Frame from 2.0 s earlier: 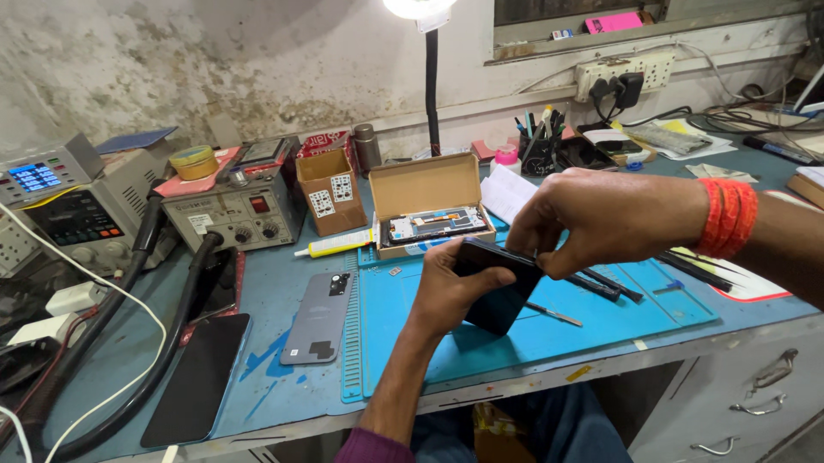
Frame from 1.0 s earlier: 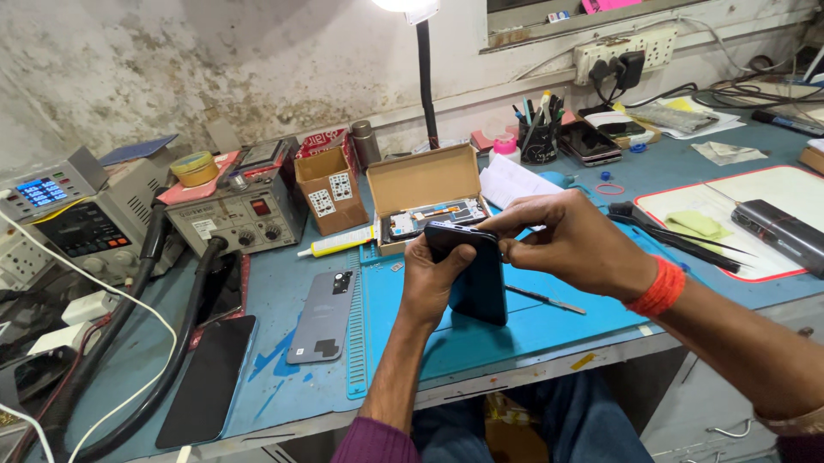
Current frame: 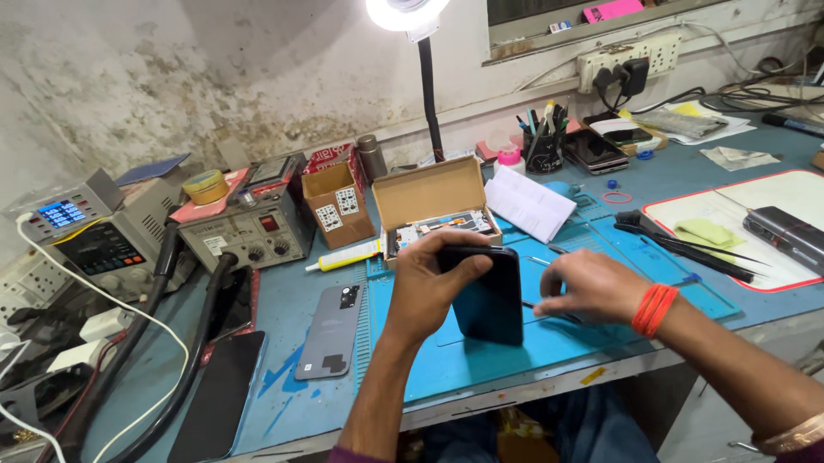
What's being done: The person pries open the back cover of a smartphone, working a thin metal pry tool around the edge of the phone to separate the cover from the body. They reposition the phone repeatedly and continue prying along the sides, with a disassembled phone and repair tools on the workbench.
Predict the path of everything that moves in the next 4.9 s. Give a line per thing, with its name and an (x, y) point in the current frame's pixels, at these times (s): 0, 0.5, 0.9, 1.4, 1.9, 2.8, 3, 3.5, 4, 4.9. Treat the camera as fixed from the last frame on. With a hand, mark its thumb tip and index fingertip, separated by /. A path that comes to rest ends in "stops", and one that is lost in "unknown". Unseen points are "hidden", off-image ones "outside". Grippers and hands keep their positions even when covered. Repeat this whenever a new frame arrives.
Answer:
black smartphone with dark blue frame: (488, 296) (487, 320) (484, 307) (496, 313) (498, 315) (500, 318) (501, 316) (488, 317) (492, 317) (494, 311)
thin metal pry tool: (546, 311) (540, 268) (586, 209) (661, 224) (666, 247) (692, 290) (687, 312) (664, 298) (663, 295) (675, 336)
left hand: (489, 263)/(486, 243) (475, 273)/(468, 254) (475, 272)/(465, 252) (487, 280)/(481, 263) (495, 284)/(487, 265) (510, 295)/(492, 274) (511, 292)/(498, 271) (481, 292)/(466, 271) (477, 293)/(466, 272) (497, 285)/(481, 269)
right hand: (536, 308)/(543, 291) (538, 280)/(548, 285) (549, 256)/(546, 254) (574, 256)/(573, 249) (578, 260)/(578, 256) (580, 286)/(588, 279) (573, 288)/(586, 283) (556, 290)/(567, 284) (551, 293)/(565, 286) (547, 293)/(561, 290)

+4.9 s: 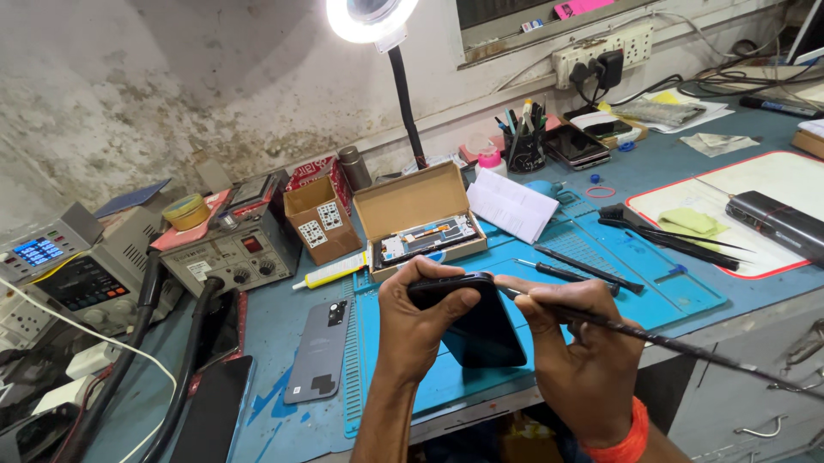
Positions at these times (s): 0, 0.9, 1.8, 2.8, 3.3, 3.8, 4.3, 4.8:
black smartphone with dark blue frame: (476, 322) (478, 314) (472, 313) (481, 320) (481, 320) (474, 311) (458, 307) (469, 315)
thin metal pry tool: (653, 338) (620, 346) (634, 333) hidden hidden (517, 290) stops
left hand: (477, 295)/(460, 279) (478, 281)/(464, 269) (461, 274)/(451, 261) (478, 276)/(458, 253) (479, 271)/(462, 252) (457, 261)/(447, 250) (417, 253)/(415, 249) (442, 264)/(435, 252)
right hand: (524, 301)/(538, 297) (515, 287)/(531, 284) (529, 296)/(539, 291) (513, 289)/(491, 267) (507, 292)/(488, 264) (512, 349)/(498, 321) (515, 365)/(495, 338) (502, 311)/(491, 292)

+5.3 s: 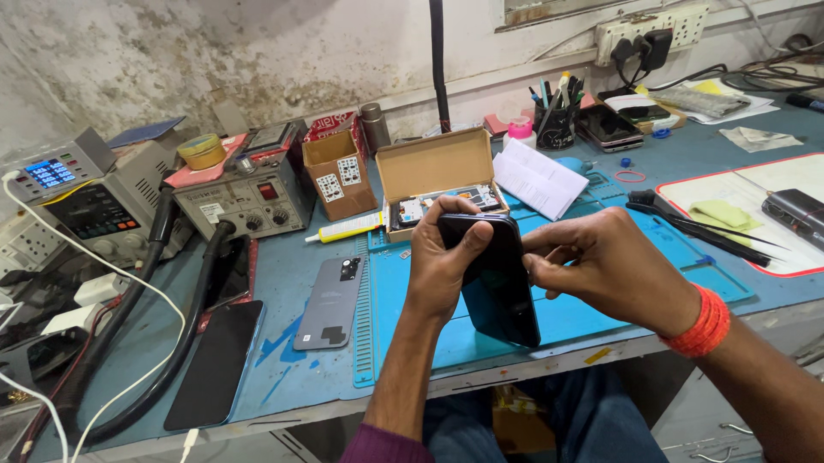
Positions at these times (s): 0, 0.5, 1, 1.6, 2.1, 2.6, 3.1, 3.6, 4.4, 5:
black smartphone with dark blue frame: (496, 279) (512, 278) (488, 275) (480, 273) (466, 268) (459, 264) (473, 290) (503, 296) (478, 295) (480, 294)
left hand: (487, 227)/(476, 214) (538, 244)/(480, 198) (506, 233)/(460, 210) (483, 225)/(449, 211) (457, 216)/(433, 205) (437, 221)/(414, 209) (436, 267)/(428, 271) (487, 284)/(493, 284) (500, 278)/(540, 263) (502, 282)/(535, 270)
right hand: (530, 266)/(518, 251) (537, 279)/(529, 251) (526, 317)/(510, 275) (528, 335)/(497, 270) (523, 327)/(487, 267) (522, 303)/(504, 276) (554, 293)/(537, 285) (557, 289)/(538, 275) (544, 276)/(548, 255) (539, 273)/(533, 263)

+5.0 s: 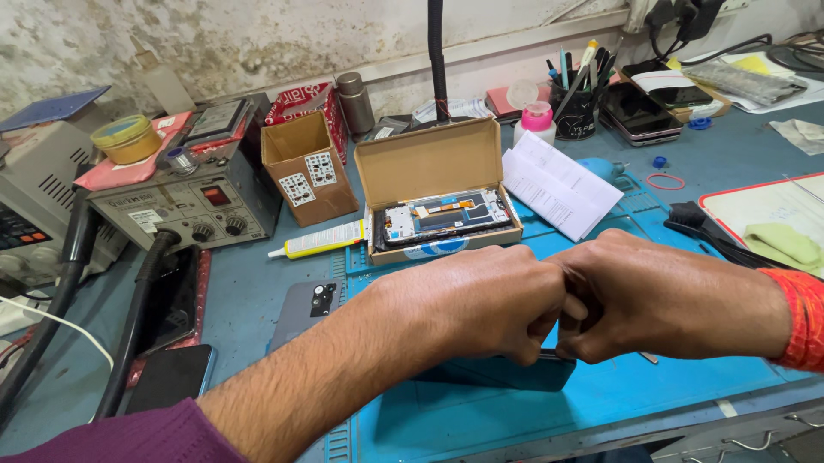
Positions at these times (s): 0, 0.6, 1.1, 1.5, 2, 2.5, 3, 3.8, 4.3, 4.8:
black smartphone with dark blue frame: (492, 369) (478, 361) (481, 364) (483, 365) (481, 363) (480, 364) (483, 361) (483, 370) (533, 369) hidden
left hand: (524, 357)/(566, 339) (431, 330)/(451, 325) (375, 347)/(397, 341) (378, 358)/(401, 342) (377, 365)/(417, 351) (388, 361)/(402, 350) (427, 366)/(431, 350) (503, 376)/(533, 348) (501, 376)/(496, 349) (512, 370)/(525, 358)
right hand: (574, 349)/(565, 330) (575, 350)/(583, 321) (583, 352)/(591, 317) (583, 355)/(590, 321) (579, 350)/(591, 320) (573, 349)/(588, 317) (572, 352)/(590, 319) (571, 352)/(571, 326) (568, 355)/(571, 337) (540, 381)/(540, 370)

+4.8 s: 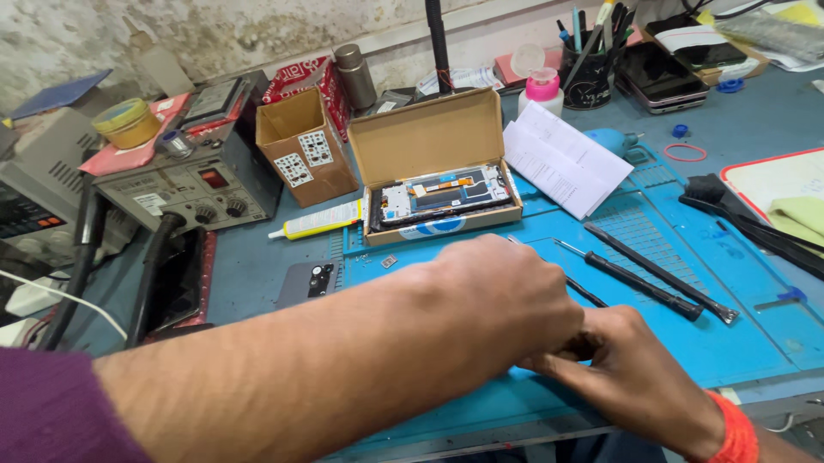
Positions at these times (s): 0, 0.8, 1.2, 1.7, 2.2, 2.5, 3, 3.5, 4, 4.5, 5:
black smartphone with dark blue frame: hidden hidden hidden (482, 365) (492, 349) (501, 359) (523, 360) (542, 356) (407, 287) (545, 281) (483, 277)
left hand: (498, 354)/(513, 343) (519, 354)/(532, 354) (513, 364)/(531, 358) (497, 358)/(540, 338) (468, 332)/(480, 314) (479, 342)/(500, 331) (511, 338)/(539, 329) (546, 324)/(583, 284) (570, 320)/(591, 298) (549, 281)/(418, 201) (471, 286)/(470, 254)
right hand: (534, 364)/(535, 352) (562, 365)/(570, 345) (545, 373)/(532, 355) (536, 360)/(526, 338) (535, 353)/(524, 326) (542, 357)/(539, 333) (563, 355)/(546, 334) (572, 344)/(576, 320) (590, 341)/(576, 324) (611, 334)/(608, 330) (555, 336)/(536, 310)

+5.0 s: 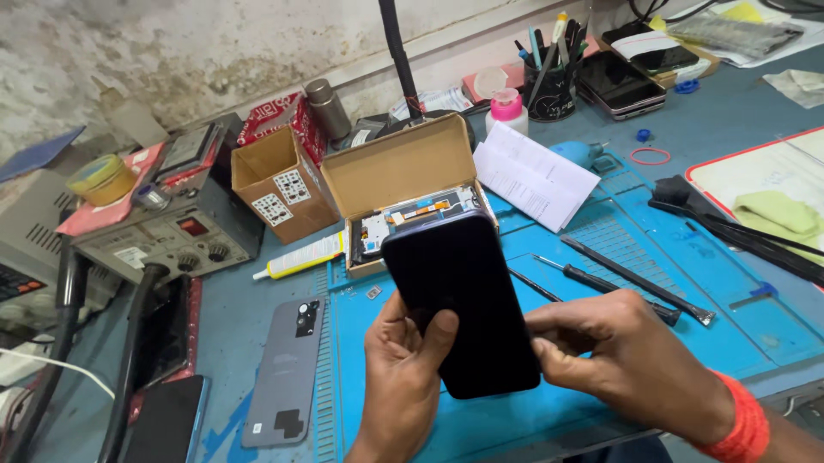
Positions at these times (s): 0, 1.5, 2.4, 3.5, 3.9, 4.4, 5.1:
black smartphone with dark blue frame: (463, 304) (467, 316) (476, 321) (460, 323) (465, 322) (519, 381) (469, 379)
left hand: (451, 316)/(449, 282) (482, 341)/(443, 292) (484, 333)/(478, 311) (467, 340)/(455, 312) (479, 348)/(445, 297) (487, 345)/(480, 343) (497, 381)/(537, 360)
right hand: (540, 355)/(520, 330) (535, 354)/(523, 335) (540, 371)/(520, 363) (537, 378)/(525, 362) (545, 361)/(529, 334) (538, 369)/(534, 350) (531, 376)/(543, 337)

